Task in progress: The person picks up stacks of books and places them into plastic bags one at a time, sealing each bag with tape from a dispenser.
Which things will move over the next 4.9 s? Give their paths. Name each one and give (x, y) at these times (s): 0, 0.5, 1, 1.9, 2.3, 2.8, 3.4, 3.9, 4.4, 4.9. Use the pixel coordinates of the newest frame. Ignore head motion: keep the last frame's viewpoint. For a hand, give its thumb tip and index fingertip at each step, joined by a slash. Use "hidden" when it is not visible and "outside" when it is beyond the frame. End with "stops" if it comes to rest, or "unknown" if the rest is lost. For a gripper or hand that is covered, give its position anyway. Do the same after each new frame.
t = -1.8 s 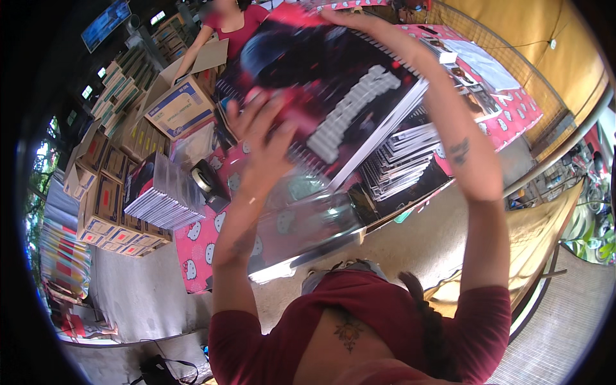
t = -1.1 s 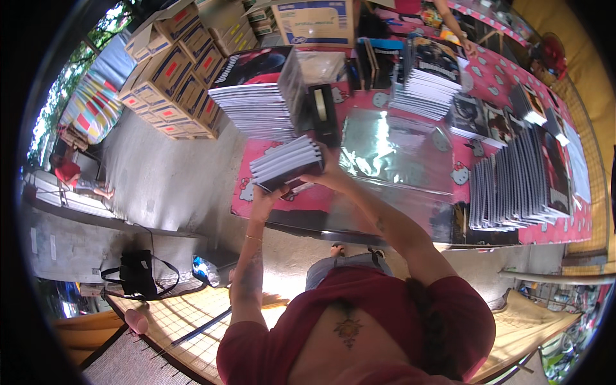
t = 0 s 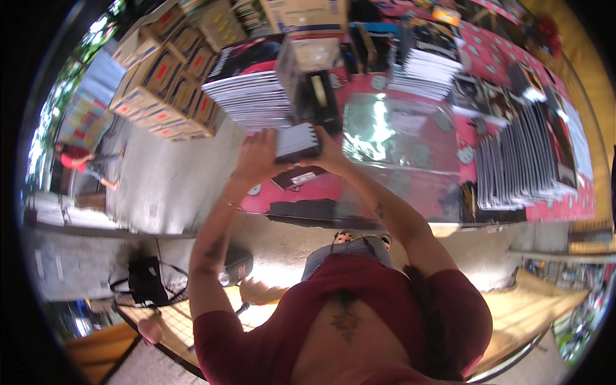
stack of Warriors spiral notebooks: (294, 152) (379, 158) (402, 157) (401, 156) (401, 156) (401, 156) (401, 156) (401, 161) (402, 162) (407, 156)
clear plastic wrapping bag: (399, 144) (399, 144) (399, 144) (396, 165) (397, 163) (400, 162) (398, 155) (401, 155) (404, 154) (408, 155)
left hand: (288, 166)/(274, 132) (366, 160)/(355, 156) (396, 156)/(368, 162) (368, 216)/(365, 213) (367, 212)/(365, 208) (378, 205)/(372, 196) (343, 145)/(345, 141) (402, 109)/(401, 107) (405, 111)/(408, 105) (413, 143)/(415, 137)
right hand: (298, 167)/(307, 129) (412, 169)/(414, 166) (428, 159)/(430, 167) (430, 224)/(428, 217) (433, 221)/(430, 215) (428, 215)/(428, 210) (445, 173)/(453, 163) (392, 199)/(396, 176) (394, 198)/(397, 175) (389, 194)/(398, 169)

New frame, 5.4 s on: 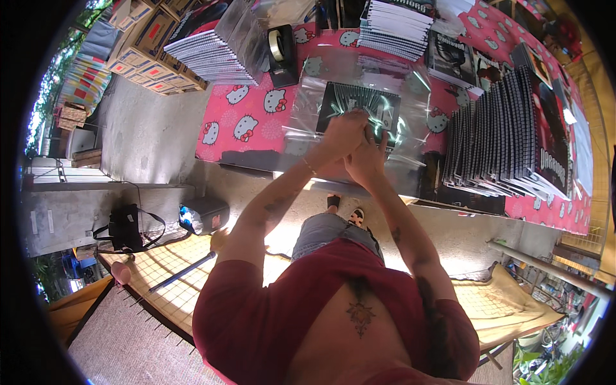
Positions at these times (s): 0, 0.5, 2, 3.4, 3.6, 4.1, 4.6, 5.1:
stack of Warriors spiral notebooks: (358, 114) (361, 111) (364, 112) (358, 100) (357, 100) (359, 99) (362, 111) (356, 108)
clear plastic wrapping bag: (358, 114) (360, 111) (368, 109) (349, 89) (345, 87) (355, 85) (362, 101) (363, 95)
left hand: (362, 127)/(365, 116) (353, 137)/(351, 118) (362, 131)/(349, 123) (270, 69)/(269, 71) (300, 59)/(302, 51) (325, 56)/(330, 52) (378, 86)/(394, 51) (342, 79)/(352, 62)
right hand: (346, 152)/(351, 126) (371, 148)/(374, 126) (366, 144)/(371, 122) (327, 88)/(337, 61) (318, 78)/(333, 53) (398, 89)/(415, 63) (368, 125)/(361, 103) (361, 52)/(359, 44)

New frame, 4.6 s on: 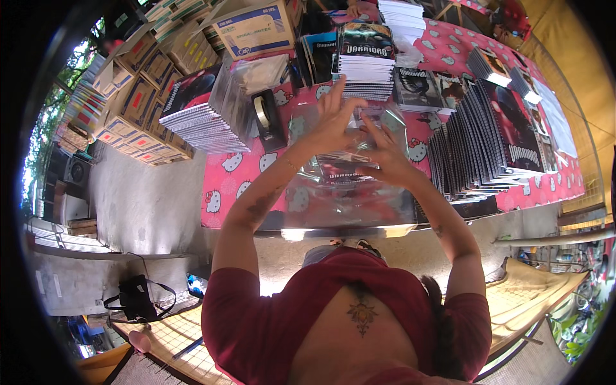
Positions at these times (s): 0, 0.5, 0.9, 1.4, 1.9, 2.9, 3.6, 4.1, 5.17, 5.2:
stack of Warriors spiral notebooks: (350, 160) (349, 159) (352, 159) (359, 163) (351, 161) (347, 155) (349, 155) (347, 154) (358, 142) (368, 139)
clear plastic wrapping bag: (350, 152) (350, 146) (353, 147) (358, 150) (351, 149) (347, 145) (349, 146) (348, 146) (361, 134) (369, 133)
left hand: (361, 135)/(369, 101) (329, 136)/(334, 118) (340, 121)/(345, 112) (347, 149)/(349, 130) (335, 159)/(332, 118) (344, 111)/(345, 115) (266, 146)/(263, 149) (345, 131)/(340, 127) (321, 167)/(304, 141) (317, 170)/(298, 146)
right hand: (359, 172)/(350, 154) (342, 109)/(338, 101) (357, 148)/(355, 129) (359, 136)/(361, 107) (360, 160)/(350, 127) (356, 132)/(355, 121) (359, 130)/(358, 122) (357, 132)/(357, 119) (381, 157)/(377, 146) (379, 156)/(381, 141)

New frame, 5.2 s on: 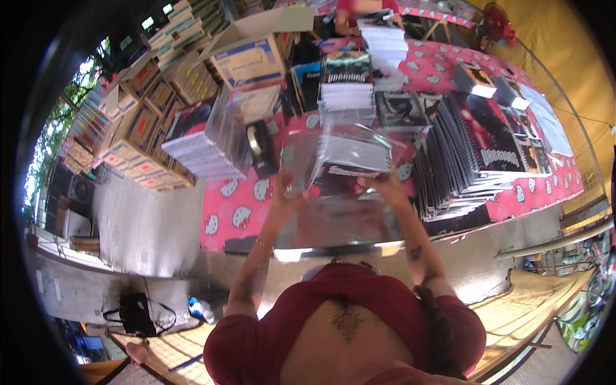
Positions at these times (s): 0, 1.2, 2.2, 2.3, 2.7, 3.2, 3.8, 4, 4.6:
stack of Warriors spiral notebooks: (351, 162) (293, 183) (335, 172) (336, 174) (341, 175) (340, 178) (337, 176) (341, 170) (339, 169)
clear plastic wrapping bag: (352, 156) (291, 177) (335, 166) (336, 167) (343, 167) (339, 167) stops
left hand: (305, 193)/(288, 171) (261, 164)/(259, 163) (346, 159)/(351, 156) (350, 160)/(358, 146) (342, 165)/(351, 151) (332, 158)/(336, 138) (335, 171)/(334, 156) (340, 157)/(331, 141) (263, 158)/(264, 160)
right hand: (361, 177)/(364, 163) (312, 170)/(315, 151) (359, 195)/(347, 171) (358, 194)/(346, 174) (357, 147)/(359, 143) (358, 168)/(346, 139) (352, 172)/(354, 164) (355, 158)/(355, 143) (353, 154)/(352, 147)

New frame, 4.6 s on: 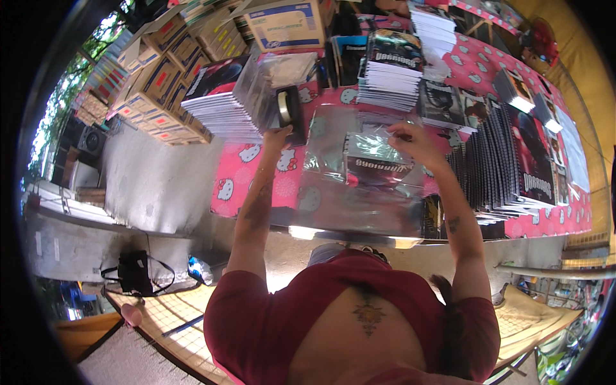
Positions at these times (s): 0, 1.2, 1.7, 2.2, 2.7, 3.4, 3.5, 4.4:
stack of Warriors spiral notebooks: (378, 158) (379, 155) (247, 73) (214, 72) (221, 63) (210, 72) stops
clear plastic wrapping bag: (378, 151) (379, 152) (250, 71) (220, 71) (225, 64) (214, 72) stops
stack of Warriors spiral notebooks: (529, 157) (529, 157) (529, 157) (529, 157) (532, 164) (538, 162) (541, 164) (261, 164)
left hand: (289, 128)/(290, 129) (343, 131)/(351, 115) (229, 82)/(206, 81) (203, 75)/(190, 100) (228, 53)/(206, 62) (480, 156)/(505, 150) (480, 157)/(504, 150) (253, 186)/(245, 167)
right hand: (389, 142)/(388, 133) (411, 165)/(423, 130) (424, 172)/(440, 117) (554, 153)/(557, 143) (548, 161)/(547, 153) (553, 136)/(536, 129) (552, 143)/(540, 138) (279, 177)/(287, 138)

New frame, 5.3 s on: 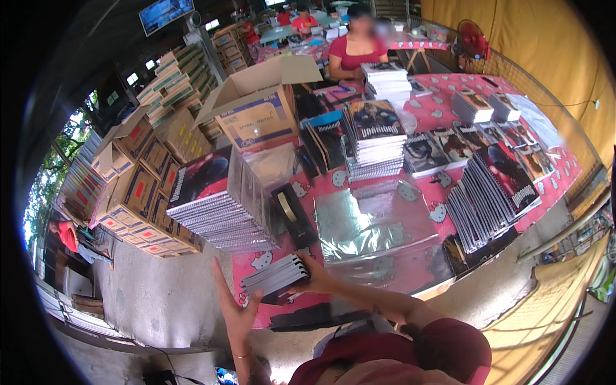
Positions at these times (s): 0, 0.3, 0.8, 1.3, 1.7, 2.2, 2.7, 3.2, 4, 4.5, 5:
stack of Warriors spiral notebooks: (276, 279) (279, 275) (283, 278) (273, 284) (284, 279) (365, 256) (387, 244) stops
clear plastic wrapping bag: (375, 231) (375, 231) (375, 231) (375, 231) (375, 231) (375, 231) (375, 231) (375, 231) (382, 252) (382, 253) (379, 242)
left hand: (263, 289)/(224, 263) (315, 284)/(286, 250) (283, 298)/(255, 273) (314, 288)/(277, 258) (291, 291)/(265, 265) (344, 259)/(339, 265) (374, 244)/(352, 255) (347, 249)/(343, 256) (363, 305)/(364, 302) (356, 296)/(356, 287) (328, 256)/(328, 256)
right hand: (290, 294)/(289, 255) (299, 286)/(297, 251) (298, 282)/(298, 238) (295, 279)/(291, 248) (295, 288)/(292, 258) (398, 246)/(393, 245) (411, 234)/(412, 241) (415, 230)/(413, 238) (425, 285)/(421, 281) (423, 273)/(424, 263) (386, 288)/(383, 266)

